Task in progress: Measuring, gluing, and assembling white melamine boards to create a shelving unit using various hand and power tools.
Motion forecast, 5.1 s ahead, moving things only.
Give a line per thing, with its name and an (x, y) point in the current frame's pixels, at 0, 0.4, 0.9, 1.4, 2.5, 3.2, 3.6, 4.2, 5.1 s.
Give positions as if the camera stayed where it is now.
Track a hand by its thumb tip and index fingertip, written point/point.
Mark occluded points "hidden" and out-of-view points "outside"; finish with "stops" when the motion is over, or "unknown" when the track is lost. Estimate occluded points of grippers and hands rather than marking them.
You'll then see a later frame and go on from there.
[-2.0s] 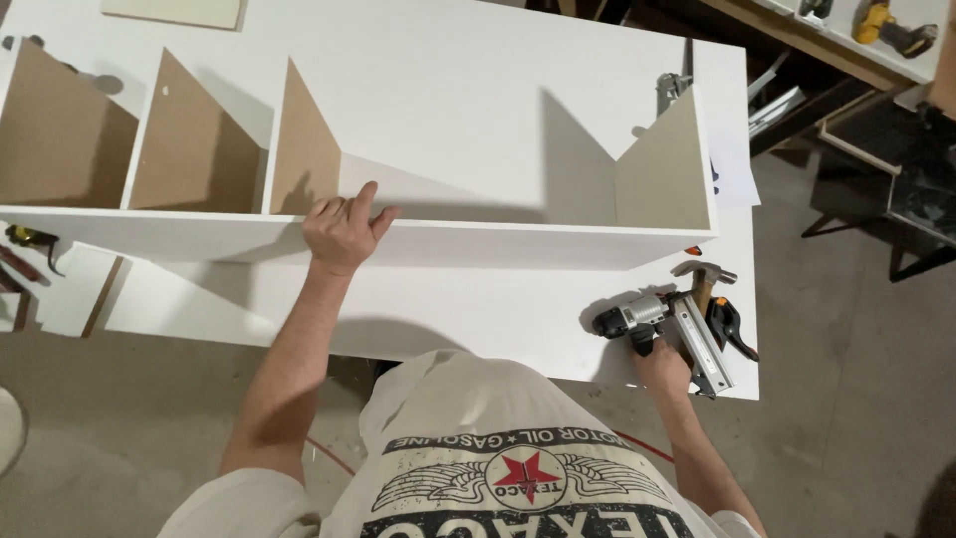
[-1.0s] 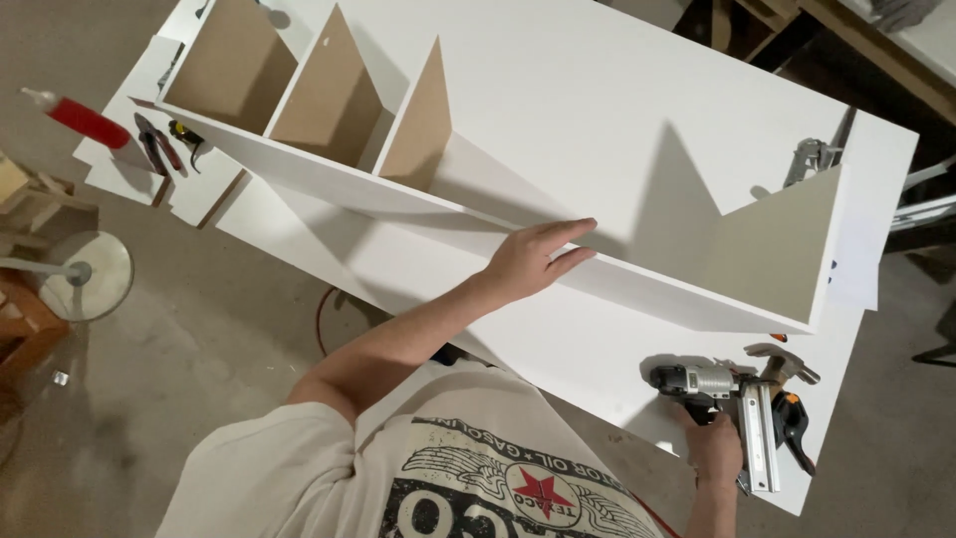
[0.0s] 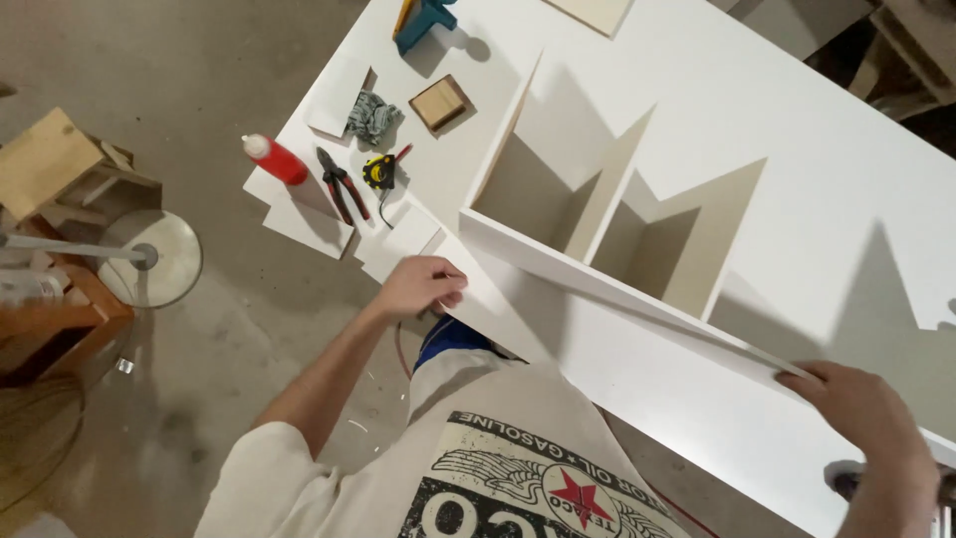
white shelving unit with dividers: (739, 306) (715, 292) stops
left hand: (465, 283)/(465, 287) (402, 237)/(406, 240) (432, 242)/(427, 244) (632, 482)/(678, 409) (398, 424)/(378, 422) (25, 242)/(38, 244) (49, 19)/(20, 26) outside outside
right hand: (781, 376)/(796, 369) (643, 361)/(633, 363) (572, 327)/(555, 335) (714, 402)/(648, 343) (530, 410)/(535, 418) (50, 235)/(66, 246) (90, 47)/(86, 51) outside outside

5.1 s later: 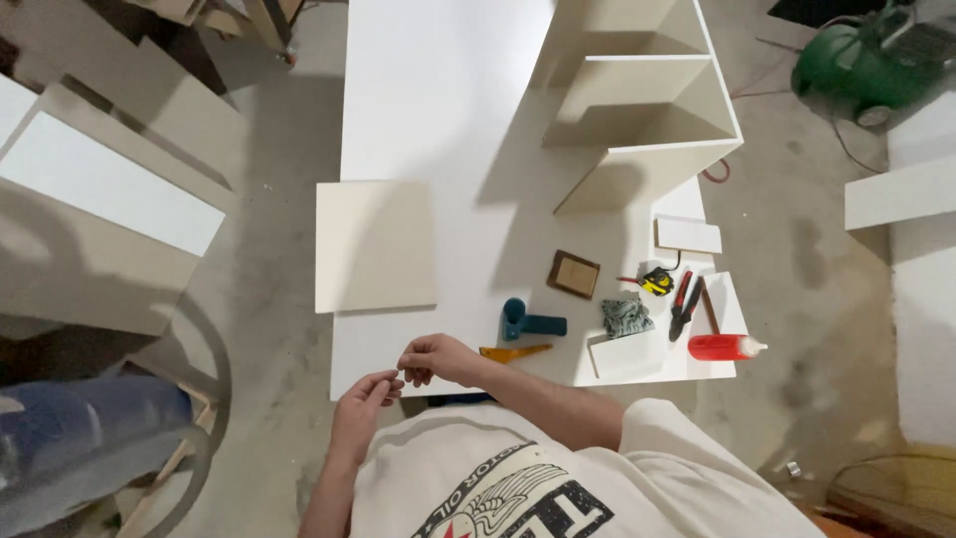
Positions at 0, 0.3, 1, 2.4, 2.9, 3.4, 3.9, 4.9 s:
left hand: (385, 382)/(398, 375) (371, 354)/(369, 334) (559, 451)/(559, 442) (951, 191)/(934, 198) (874, 35)/(874, 39) outside outside outside
right hand: (401, 360)/(403, 371) (404, 326)/(401, 302) (547, 385)/(523, 389) (951, 225)/(938, 229) (930, 4)/(918, 12) outside outside outside

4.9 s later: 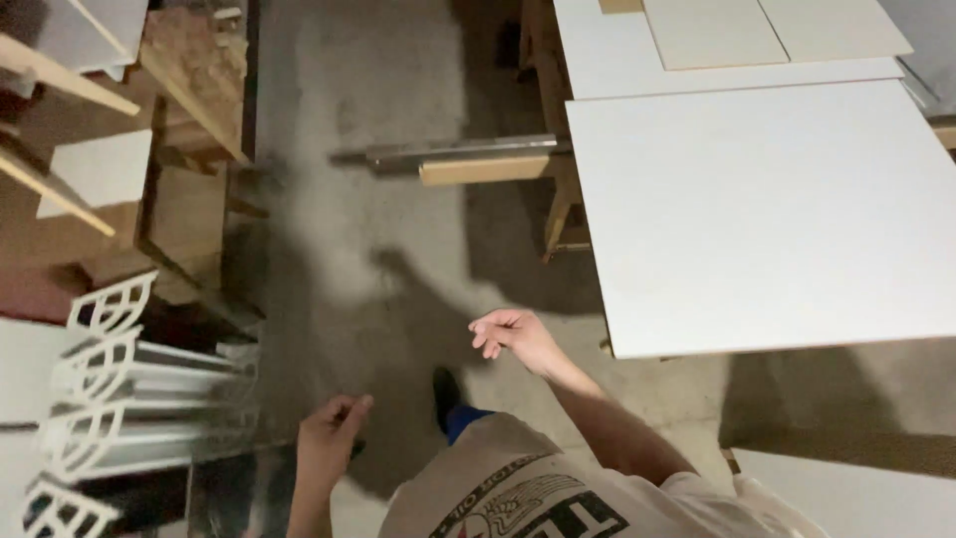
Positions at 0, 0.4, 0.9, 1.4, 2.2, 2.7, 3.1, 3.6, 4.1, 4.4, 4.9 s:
square white melamine board: hidden hidden hidden outside outside outside outside outside (203, 147) (255, 245) outside
left hand: (366, 406)/(367, 426) (299, 212)/(301, 226) (295, 15)/(291, 30) outside outside outside outside (302, 15)/(308, 34) (284, 154)/(302, 141) (320, 238)/(316, 246) outside
right hand: (478, 330)/(474, 334) (389, 128)/(399, 146) (390, 8)/(391, 20) outside outside outside outside outside (216, 222)/(208, 236) (264, 313)/(259, 321) outside

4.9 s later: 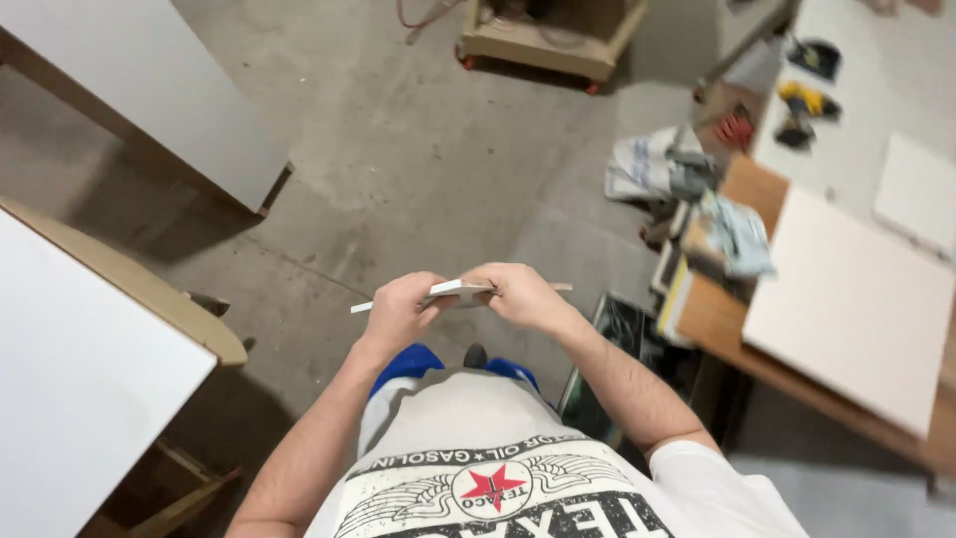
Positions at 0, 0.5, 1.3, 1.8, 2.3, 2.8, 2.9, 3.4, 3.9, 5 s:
square white melamine board: (460, 294) outside outside outside outside outside outside outside outside outside
left hand: (452, 300)/(448, 294) (345, 14)/(339, 11) outside outside outside outside outside outside outside outside
right hand: (477, 301)/(460, 276) outside outside outside outside outside outside outside outside outside

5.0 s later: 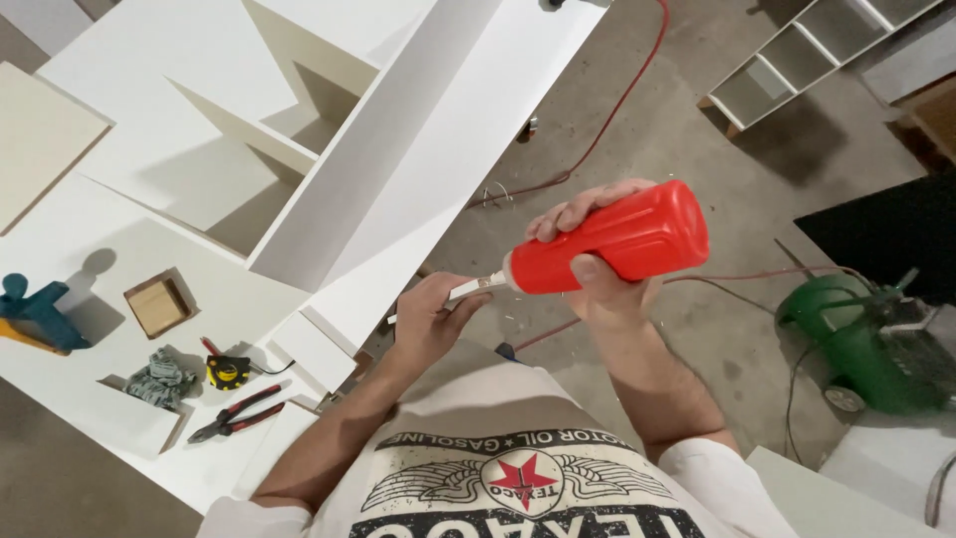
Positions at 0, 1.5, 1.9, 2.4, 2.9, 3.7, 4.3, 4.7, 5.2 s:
red glue bottle: (609, 239) (603, 203) (594, 199) (592, 198) (602, 195) (630, 195) (651, 193) (665, 191) (687, 186)
square white melamine board: (466, 290) (467, 274) (466, 273) (468, 271) (468, 270) (480, 265) (493, 261) (498, 261) (505, 259)
left hand: (488, 294)/(482, 288) (491, 278)/(482, 271) (491, 276)/(482, 270) (491, 277)/(481, 269) (489, 278)/(477, 269) (481, 280)/(466, 269) (471, 279)/(456, 275) (469, 280)/(453, 274) (466, 279)/(447, 273)
right hand: (561, 271)/(606, 206) (568, 229)/(606, 174) (558, 226)/(594, 171) (560, 227)/(594, 169) (571, 221)/(602, 167) (596, 219)/(625, 171) (616, 210)/(645, 170) (629, 202)/(658, 168) (654, 186)/(685, 164)

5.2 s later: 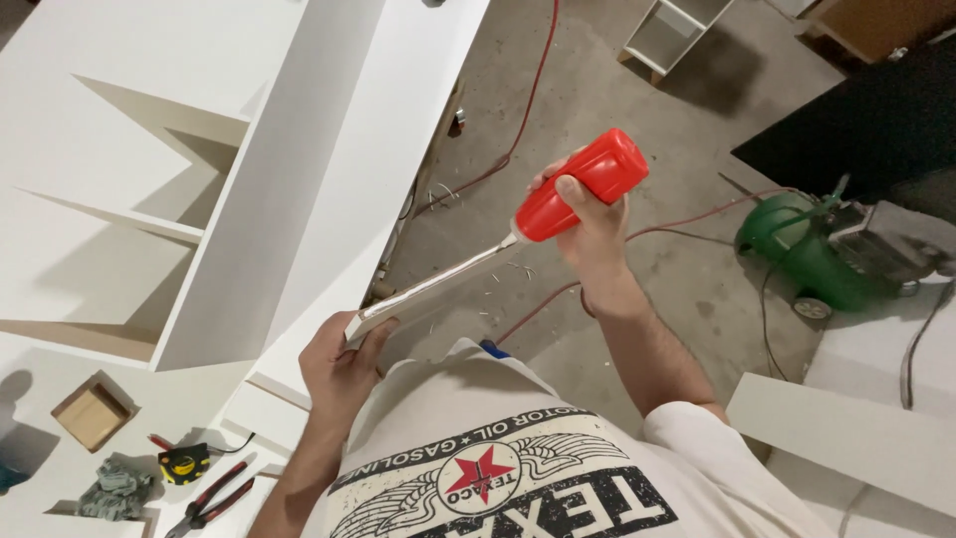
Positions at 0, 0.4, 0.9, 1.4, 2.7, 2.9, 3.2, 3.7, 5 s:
red glue bottle: (580, 187) (595, 179) (611, 173) (655, 145) outside outside outside stops
square white melamine board: (433, 290) (441, 287) (447, 283) (441, 290) outside outside outside (331, 329) (300, 269)
left hand: (399, 321)/(377, 320) (399, 320)/(377, 320) (394, 323)/(372, 323) (387, 342)/(369, 338) outside outside outside (276, 400)/(261, 404) (272, 343)/(246, 364)
right hand: (555, 188)/(582, 157) (569, 178)/(596, 152) (584, 166)/(610, 147) (670, 127)/(647, 128) (201, 522)/outside (198, 512)/outside outside/(227, 535) (384, 275)/(376, 264) (349, 230)/(345, 205)

